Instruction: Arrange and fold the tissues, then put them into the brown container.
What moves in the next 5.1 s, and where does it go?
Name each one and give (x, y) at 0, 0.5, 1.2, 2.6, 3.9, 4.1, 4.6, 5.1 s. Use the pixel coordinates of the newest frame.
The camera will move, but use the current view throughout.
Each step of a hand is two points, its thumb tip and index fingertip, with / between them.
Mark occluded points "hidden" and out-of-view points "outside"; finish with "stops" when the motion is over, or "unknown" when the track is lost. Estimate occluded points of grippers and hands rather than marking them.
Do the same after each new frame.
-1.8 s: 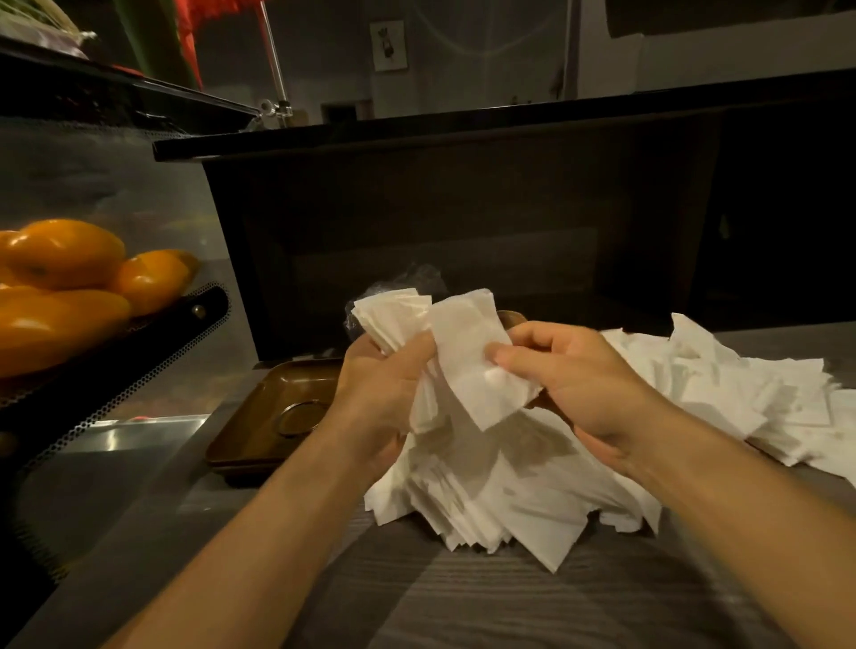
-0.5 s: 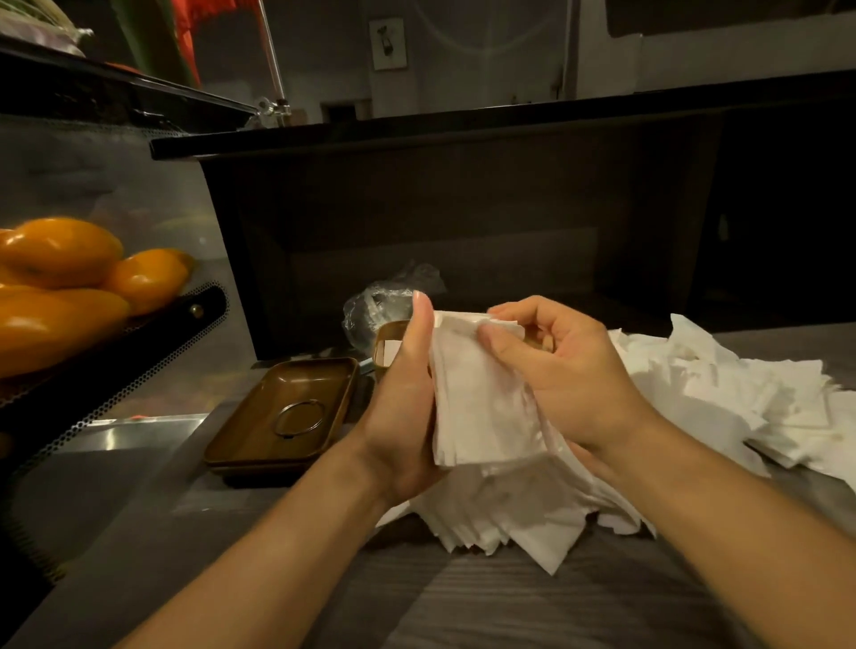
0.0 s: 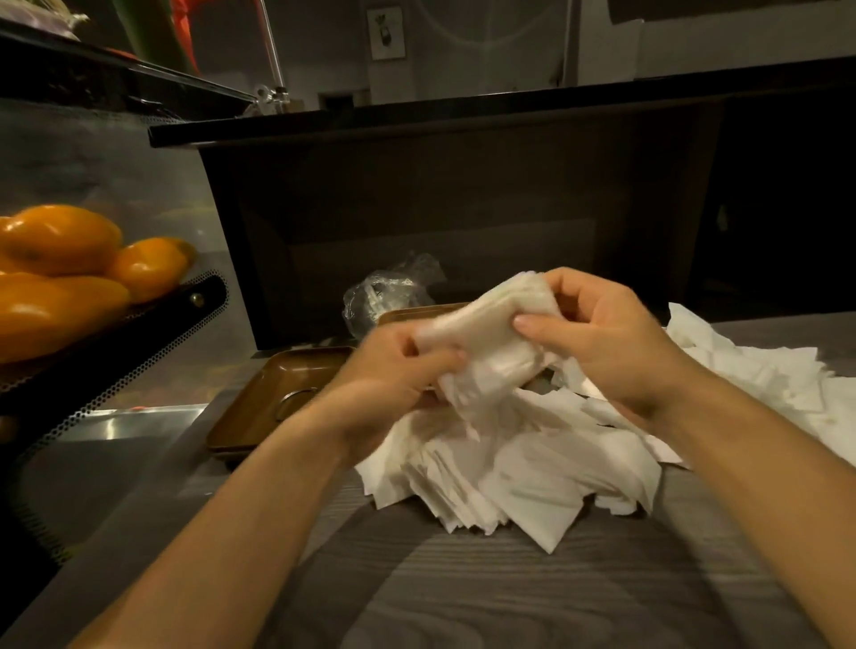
stack of folded white tissues: (488, 339) (479, 380) (502, 344) (512, 276) (475, 330) (474, 331) (461, 341) (497, 330)
left hand: (471, 359)/(482, 339) (447, 376)/(460, 345) (479, 366)/(490, 353) (513, 341)/(529, 345) (440, 345)/(423, 366) (440, 347)/(425, 367) (441, 349)/(426, 364) (426, 303)/(444, 288)
right hand: (509, 322)/(500, 304) (482, 399)/(473, 352) (511, 317)/(511, 306) (513, 263)/(519, 252) (493, 327)/(496, 312) (498, 319)/(492, 290) (496, 344)/(471, 336) (500, 289)/(496, 295)

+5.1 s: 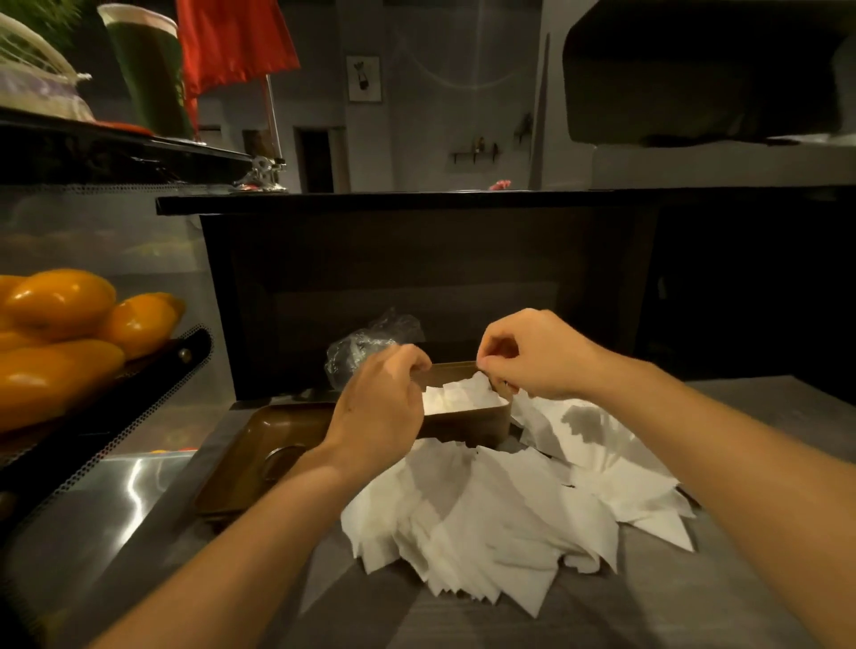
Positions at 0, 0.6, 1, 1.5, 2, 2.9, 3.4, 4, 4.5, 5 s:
small bunch of white tissues: hidden hidden (525, 509) (539, 505) (529, 422) (494, 459) (475, 464) (430, 417) (461, 434) (443, 432)
left hand: (413, 372)/(429, 358) (468, 456)/(476, 456) (465, 453)/(475, 454) (463, 459)/(473, 461) (442, 404)/(473, 430) (502, 427)/(476, 392) (437, 396)/(439, 399) (390, 380)/(392, 382) (439, 408)/(456, 403) (414, 411)/(437, 406)
right hand: (479, 362)/(476, 368) (501, 553)/(492, 489) (533, 534)/(518, 487) (512, 492)/(514, 493) (546, 374)/(525, 369) (501, 396)/(493, 385) (479, 418)/(489, 385) (487, 437)/(468, 395) (471, 413)/(500, 403) (458, 490)/(459, 461)

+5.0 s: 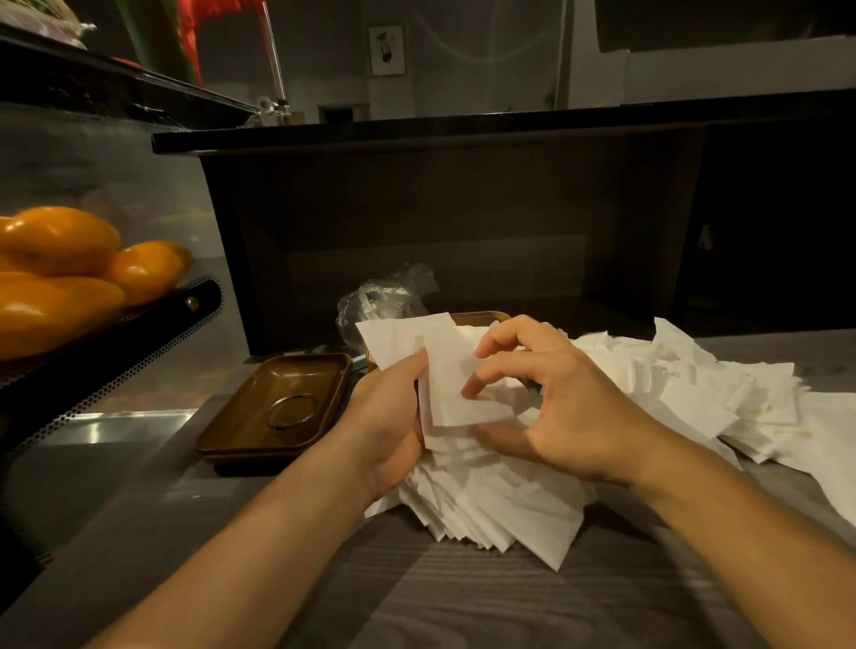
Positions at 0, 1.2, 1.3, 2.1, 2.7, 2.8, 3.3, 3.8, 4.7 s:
small bunch of white tissues: (448, 371) (463, 351) (470, 331) (480, 396) (480, 424) (484, 408) (480, 419) (455, 348) (437, 357)
left hand: (418, 350)/(444, 348) (430, 338)/(451, 332) (423, 327)/(452, 327) (475, 345)/(494, 364) (457, 354)/(491, 374) (459, 360)/(495, 383) (463, 362)/(498, 368) (405, 314)/(450, 339) (444, 346)/(432, 323)
right hand: (463, 429)/(464, 398) (487, 368)/(486, 347) (511, 349)/(506, 330) (487, 362)/(478, 349) (482, 389)/(487, 362) (484, 374)/(494, 357) (476, 380)/(486, 354) (490, 325)/(498, 319) (455, 396)/(464, 384)

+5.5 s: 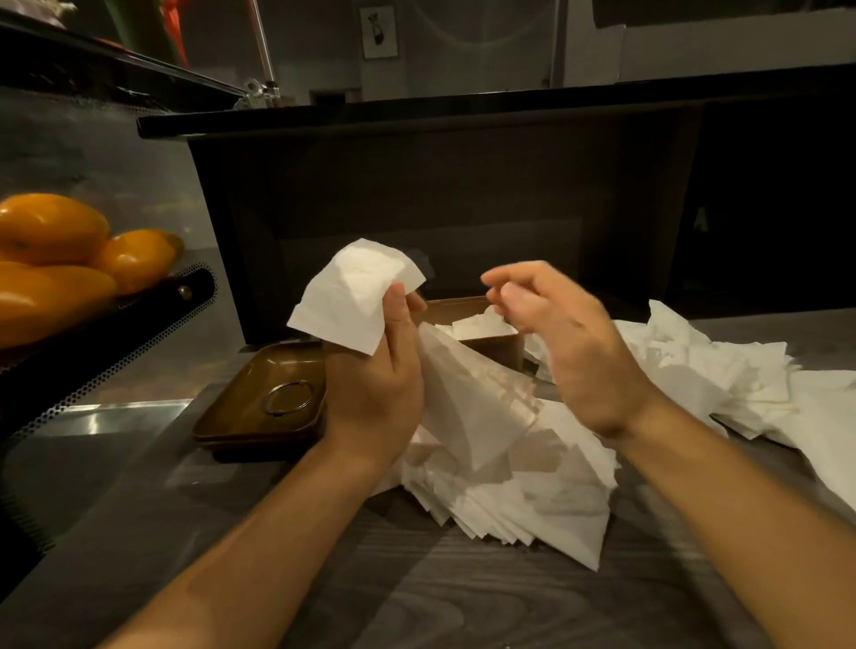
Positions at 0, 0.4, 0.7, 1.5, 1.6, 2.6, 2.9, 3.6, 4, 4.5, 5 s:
small bunch of white tissues: (428, 348) (431, 355) (493, 345) (480, 351) (482, 346) (489, 313) (500, 283) (399, 335) (405, 333) (399, 326) (399, 326)
loose white tissue sheet: hidden hidden hidden hidden hidden (564, 501) (564, 501) (564, 501) (564, 501) (564, 501) (595, 511)
left hand: (404, 299)/(412, 285) (422, 301)/(432, 304) (433, 346)/(440, 392) (499, 368)/(500, 358) (471, 357)/(483, 338) (470, 333)/(475, 328) (420, 333)/(436, 313) (358, 314)/(368, 300) (385, 328)/(400, 343) (388, 293)/(403, 287) (490, 373)/(500, 362)
right hand: (495, 291)/(476, 279) (436, 380)/(441, 391) (537, 306)/(503, 299) (481, 337)/(477, 288) (487, 355)/(474, 312) (487, 328)/(488, 315) (501, 282)/(500, 255) (399, 340)/(423, 337) (424, 334)/(427, 340) (432, 320)/(430, 330) (557, 517)/(524, 444)

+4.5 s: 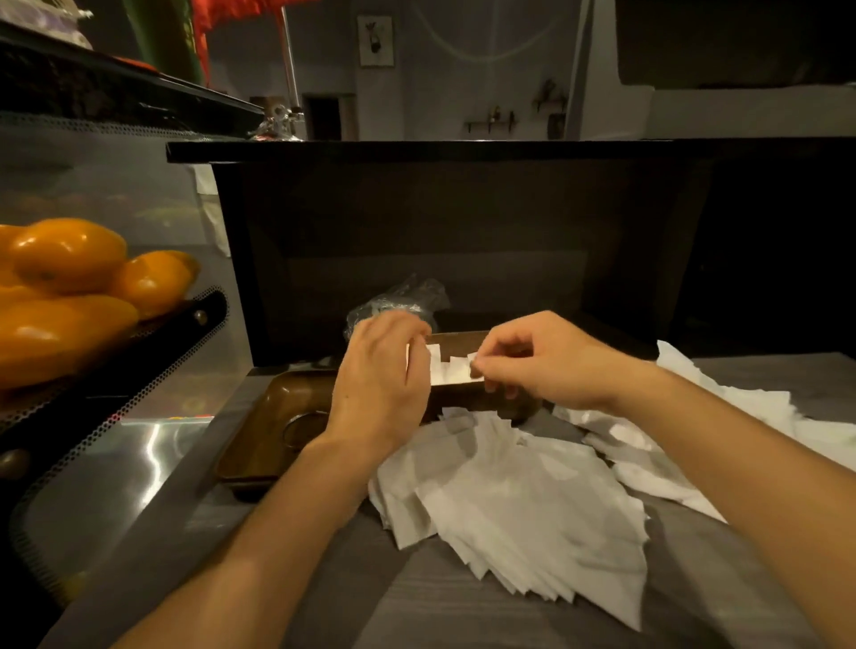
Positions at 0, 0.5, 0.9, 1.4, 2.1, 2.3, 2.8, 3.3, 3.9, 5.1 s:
small bunch of white tissues: hidden hidden hidden (554, 509) (555, 441) (542, 407) (528, 429) (540, 432) (536, 461) (477, 384)
loose white tissue sheet: (591, 549) (630, 567) (624, 542) (647, 567) stops
left hand: (421, 335)/(433, 327) (523, 421)/(534, 411) (542, 459)/(552, 441) (587, 558)/(572, 511) (525, 412)/(531, 423) (503, 366)/(514, 396) (505, 369)/(515, 376) (511, 391)/(547, 389) (534, 480)/(572, 435) (494, 389)/(508, 383)
right hand: (466, 366)/(464, 376) (599, 577)/(561, 499) (562, 465)/(548, 463) (599, 512)/(578, 488) (561, 463)/(546, 419) (562, 406)/(556, 404) (549, 423)/(530, 399) (554, 412)/(549, 409) (520, 433)/(525, 407) (539, 577)/(542, 533)

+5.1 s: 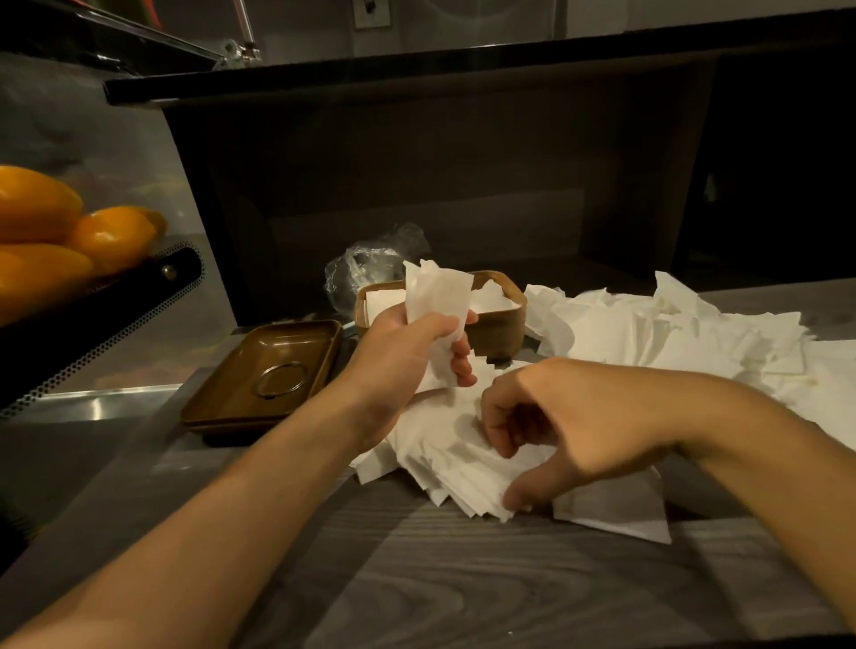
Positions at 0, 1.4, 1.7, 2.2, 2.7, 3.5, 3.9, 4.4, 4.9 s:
small bunch of white tissues: (439, 314) (443, 321) (429, 309) (452, 331) (477, 360) (483, 327) (488, 359) (493, 313) (495, 318)
crumpled white tissue: (479, 448) (468, 439) (495, 335) (478, 373) (484, 378) (486, 330) (489, 360) (493, 316) (495, 320)
left hand: (456, 318)/(473, 313) (460, 328)/(474, 325) (443, 287)/(450, 286) (445, 281)/(491, 301) (450, 276)/(511, 306) (478, 327)/(469, 301) (476, 367)/(483, 318) (484, 326)/(477, 304) (503, 332)/(503, 324)
right hand: (495, 500)/(503, 458) (468, 461)/(483, 466) (504, 296)/(492, 301) (493, 316)/(478, 311) (489, 302)/(487, 301) (509, 319)/(504, 300) (488, 383)/(482, 342) (506, 315)/(506, 289) (506, 320)/(493, 301)

